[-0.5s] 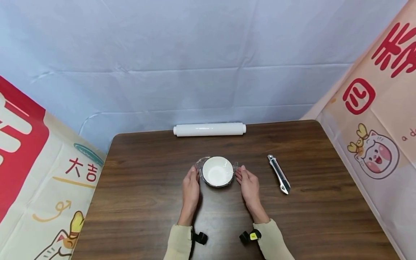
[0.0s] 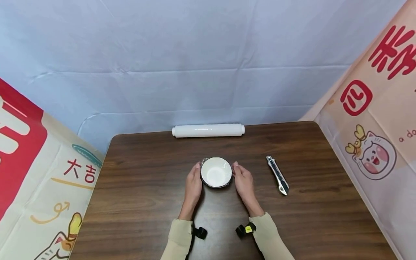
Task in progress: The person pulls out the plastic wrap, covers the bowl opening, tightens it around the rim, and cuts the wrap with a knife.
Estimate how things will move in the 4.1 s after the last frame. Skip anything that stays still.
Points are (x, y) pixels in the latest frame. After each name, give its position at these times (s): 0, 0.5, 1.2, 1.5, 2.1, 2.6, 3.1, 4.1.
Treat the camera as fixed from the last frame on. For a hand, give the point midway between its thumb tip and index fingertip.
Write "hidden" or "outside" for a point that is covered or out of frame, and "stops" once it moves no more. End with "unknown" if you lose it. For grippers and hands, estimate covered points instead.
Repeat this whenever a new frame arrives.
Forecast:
left hand: (204, 163) (207, 161) (210, 160) (211, 159) (208, 158) (212, 159) (213, 161) (208, 158)
right hand: (239, 163) (232, 161) (232, 161) (229, 161) (227, 160) stops

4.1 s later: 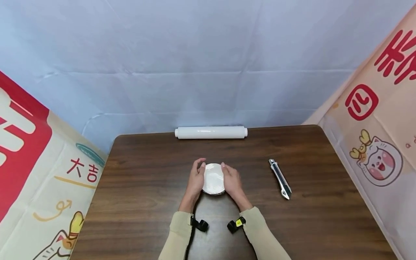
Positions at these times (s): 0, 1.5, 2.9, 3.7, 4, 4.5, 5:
white ceramic bowl: (213, 179) (218, 179) (219, 186) stops
clear plastic wrap sheet: (213, 178) (218, 177) (219, 185) stops
left hand: (210, 160) (207, 179) (216, 170) (215, 172) (213, 173) (207, 176) (191, 177)
right hand: (226, 164) (236, 165) (229, 171) (227, 172) (229, 171) (265, 169) (279, 183)

